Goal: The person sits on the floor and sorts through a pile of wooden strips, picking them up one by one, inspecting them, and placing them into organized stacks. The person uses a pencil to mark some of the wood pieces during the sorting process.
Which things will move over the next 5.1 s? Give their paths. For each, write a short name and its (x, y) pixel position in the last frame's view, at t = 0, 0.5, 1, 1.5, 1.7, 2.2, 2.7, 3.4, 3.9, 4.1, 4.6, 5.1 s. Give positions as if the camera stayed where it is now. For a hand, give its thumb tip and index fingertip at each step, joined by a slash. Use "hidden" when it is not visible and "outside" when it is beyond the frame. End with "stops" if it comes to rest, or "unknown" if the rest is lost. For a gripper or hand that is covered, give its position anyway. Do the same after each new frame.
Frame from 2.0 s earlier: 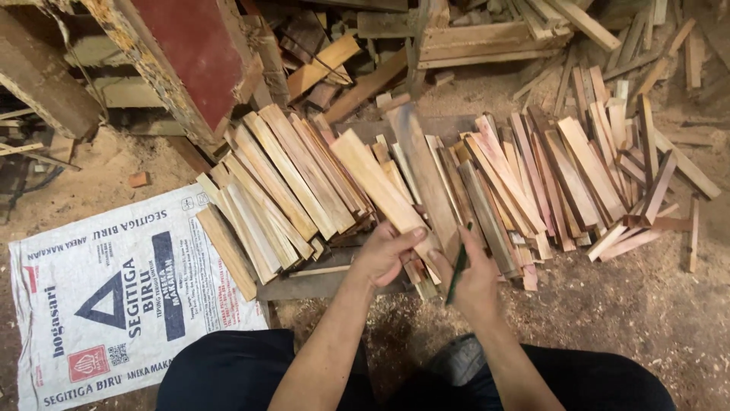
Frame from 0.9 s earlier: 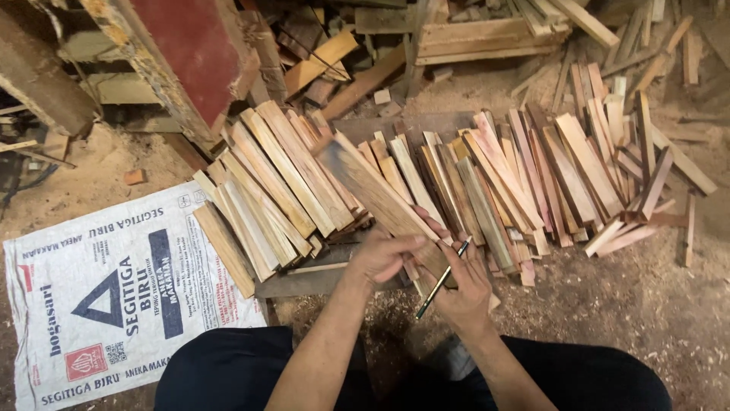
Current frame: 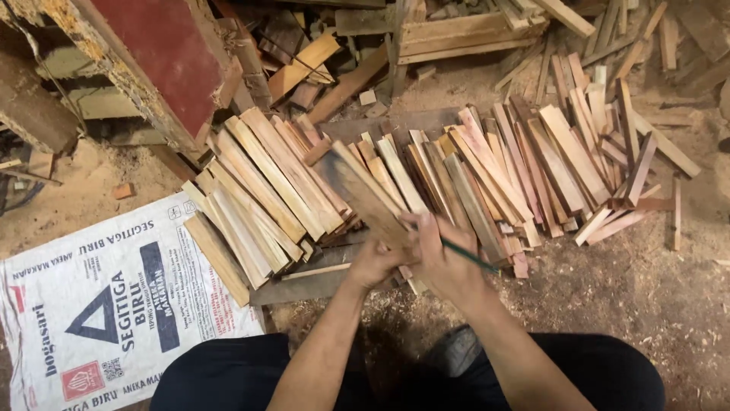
green pencil: (459, 250) (459, 231) (509, 277) (451, 272) (439, 264) (313, 219) (344, 247) (442, 244) (452, 235) (470, 243) (499, 252) (466, 278)
dark-stained wooden template with stop block: (367, 205) (345, 190) (323, 196) (362, 209) (341, 204) (242, 213) (275, 185) (426, 192) (419, 192) (422, 198) (477, 157) (428, 174)
pale tan wooden strip: (380, 196) (359, 184) (346, 195) (379, 211) (390, 211) (281, 194) (274, 193) stops
greenish-white wooden strip: (403, 183) (403, 183) (403, 183) (403, 183) (403, 183) (403, 183) (403, 183) (403, 183) (403, 183) (403, 183) (372, 190) (366, 191)
reddish-orange wooden strip: hidden (364, 214) (364, 214) (364, 214) (364, 214) (364, 214) (364, 214) (397, 209) (399, 208) (393, 206) (404, 211) (404, 211)
left hand: (422, 250)/(421, 238) (411, 244)/(401, 207) (364, 211)/(360, 183) (398, 224)/(387, 207) (375, 222)/(359, 204) (266, 208)/(243, 198) (295, 192)/(277, 179) (412, 237)/(397, 218) (410, 239)/(399, 215) (418, 238)/(413, 206) (355, 187)/(378, 179) (361, 187)/(383, 194)
right hand: (423, 219)/(403, 223) (418, 201)/(396, 210) (473, 246)/(446, 256) (423, 252)/(413, 254) (413, 243)/(409, 245) (307, 198)/(298, 191) (309, 236)/(321, 214) (430, 240)/(445, 233) (433, 239)/(445, 232) (432, 244)/(441, 248) (440, 233)/(464, 224) (420, 261)/(423, 260)

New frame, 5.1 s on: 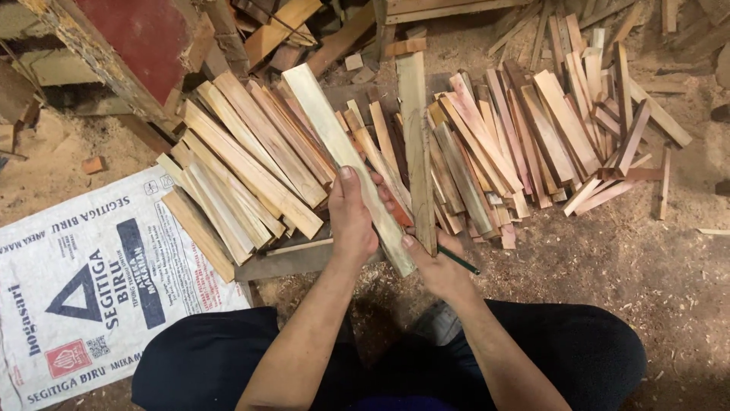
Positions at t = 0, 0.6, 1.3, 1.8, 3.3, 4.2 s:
green pencil: (455, 258) (470, 263) (441, 263) (443, 259) (468, 202) (492, 247)
dark-stained wooden template with stop block: (416, 148) (443, 155) (386, 184) (381, 190) (386, 193) (330, 171)
greenish-white wooden strip: (349, 169) (340, 167) (394, 178) (387, 176) (389, 162) (343, 162)
left hand: (341, 165)/(366, 172) (325, 157)/(357, 164) (412, 234)/(420, 189) (411, 219)/(413, 184) (404, 247)/(410, 226) (364, 183)/(356, 153)
right hand: (408, 241)/(411, 240) (416, 244)/(411, 251) (425, 247)/(445, 225) (425, 250)/(446, 232) (424, 160)/(392, 170) (453, 214)/(434, 223)

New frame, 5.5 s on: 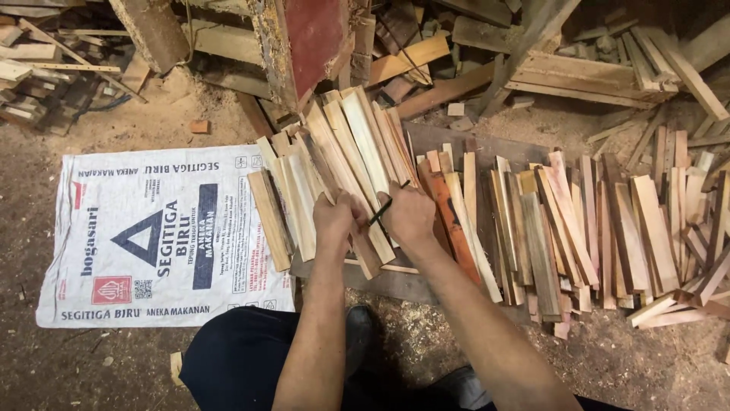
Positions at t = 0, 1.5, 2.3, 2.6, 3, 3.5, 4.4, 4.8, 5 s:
green pencil: (386, 205) (532, 308) (509, 318) (510, 316) (579, 340) (615, 350) (587, 326) (601, 332) (592, 340)
dark-stained wooden template with stop block: (339, 205) (505, 255) (475, 248) (476, 246) (458, 231) (447, 223) (472, 244) (443, 220) (438, 223)
greenish-white wooden strip: (370, 160) (483, 191) stops
reddish-orange wooden strip: (456, 232) (474, 249) (480, 240) (480, 237) (464, 224) (457, 218) (477, 233) (449, 215) (445, 217)
left hand: (346, 196)/(349, 199) (478, 263)/(471, 253) (507, 295)/(516, 268) (506, 291)/(515, 266) (478, 237)/(474, 212) (471, 239)/(471, 211) (504, 298)/(505, 271) (474, 241)/(471, 212) (462, 236)/(459, 210)
right hand: (376, 194)/(395, 196) (493, 295)/(507, 287) (487, 307)/(512, 287) (493, 311)/(515, 288) (573, 307)/(594, 286) (615, 314)/(623, 289) (554, 277)/(526, 269) (569, 297)/(540, 301) (562, 301)/(531, 306)

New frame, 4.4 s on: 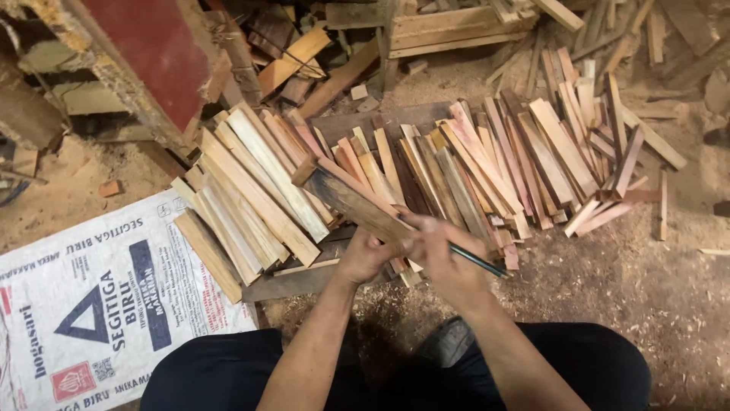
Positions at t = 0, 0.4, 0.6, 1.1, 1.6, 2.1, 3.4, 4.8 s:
green pencil: (463, 252) (492, 254) (488, 264) (454, 232) (435, 257) (310, 220) (418, 251) (434, 258)
dark-stained wooden template with stop block: (367, 213) (324, 201) (325, 205) (387, 223) (352, 214) (243, 222) (390, 210) (385, 207)
reddish-orange wooden strip: (376, 202) (341, 193) (342, 197) (393, 197) (358, 199) (253, 180) (270, 181) (270, 181)
yellowish wooden strip with rough edge: (379, 183) (379, 183) (379, 183) (379, 183) (379, 183) (379, 183) (379, 183) (385, 198)
left hand: (408, 253)/(404, 228) (357, 211)/(349, 184) (349, 209)/(342, 186) (419, 270)/(422, 250) (381, 217)/(366, 196) (240, 211)/(238, 208) (384, 235)/(382, 227) (408, 241)/(414, 223)
right hand: (423, 219)/(405, 220) (458, 233)/(439, 244) (454, 238)/(434, 251) (417, 195)/(389, 198) (407, 246)/(399, 240) (293, 206)/(292, 200) (406, 251)/(415, 231) (408, 259)/(424, 225)

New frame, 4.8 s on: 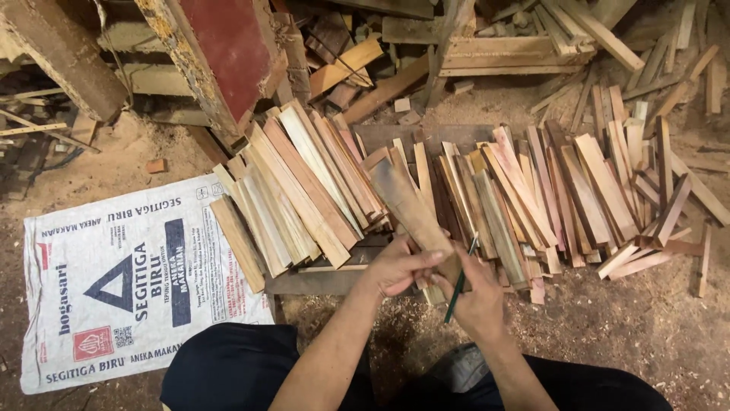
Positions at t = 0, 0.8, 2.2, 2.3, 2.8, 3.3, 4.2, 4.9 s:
green pencil: (461, 280) (452, 288) (454, 293) (455, 294) (471, 295) (495, 265) (530, 284) (464, 280)
dark-stained wooden template with stop block: (417, 223) (407, 229) (409, 231) (409, 232) (384, 222) (412, 227) (369, 211) (394, 226)
yellowish wooden strip with rough edge: (419, 213) (415, 221) (416, 221) (417, 222) (393, 209) (422, 213) (379, 201) (401, 214)
left hand: (437, 259)/(444, 242) (434, 256)/(440, 231) (435, 260)/(443, 234) (436, 259)/(443, 233) (397, 228)/(397, 197) (447, 279)/(449, 259) (388, 221)/(386, 190) (411, 232)/(400, 206)
right hand: (434, 278)/(454, 246) (441, 279)/(453, 257) (442, 284)/(456, 262) (443, 283)/(457, 262) (449, 283)/(466, 268) (484, 231)/(446, 221) (505, 259)/(482, 269) (432, 257)/(430, 251)

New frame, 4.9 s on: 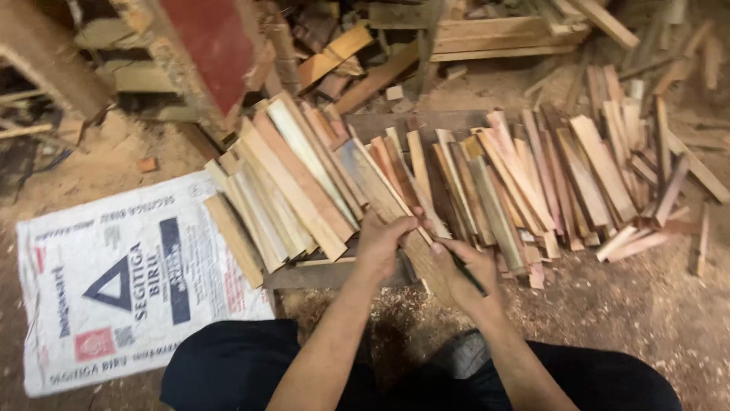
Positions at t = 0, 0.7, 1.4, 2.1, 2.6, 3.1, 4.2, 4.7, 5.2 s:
green pencil: (465, 272) (358, 208) (457, 257) (476, 248) (493, 268) (502, 263) (464, 277) stops
dark-stained wooden template with stop block: (394, 219) (298, 213) (441, 209) (458, 192) (472, 207) (492, 192) (413, 227) (412, 228) (403, 218)
yellowish wooden strip with rough edge: (400, 207) (309, 173) (320, 165) stops
salmon-colored wooden strip: (391, 177) (391, 177) (399, 199) (411, 190) (405, 210) (423, 238) (434, 231) (433, 232) (415, 214)
left hand: (411, 225)/(399, 199) (302, 196)/(286, 190) (419, 248)/(414, 246) (430, 247)/(427, 238) (437, 237)/(437, 208) (445, 237)/(431, 224) (447, 259)/(455, 229) (446, 257)/(453, 228) (442, 246)/(443, 218)
right hand: (432, 249)/(430, 244) (345, 196)/(345, 188) (433, 253)/(449, 239) (448, 239)/(468, 230) (458, 259)/(488, 238) (474, 252)/(498, 232) (438, 271)/(457, 246) stops

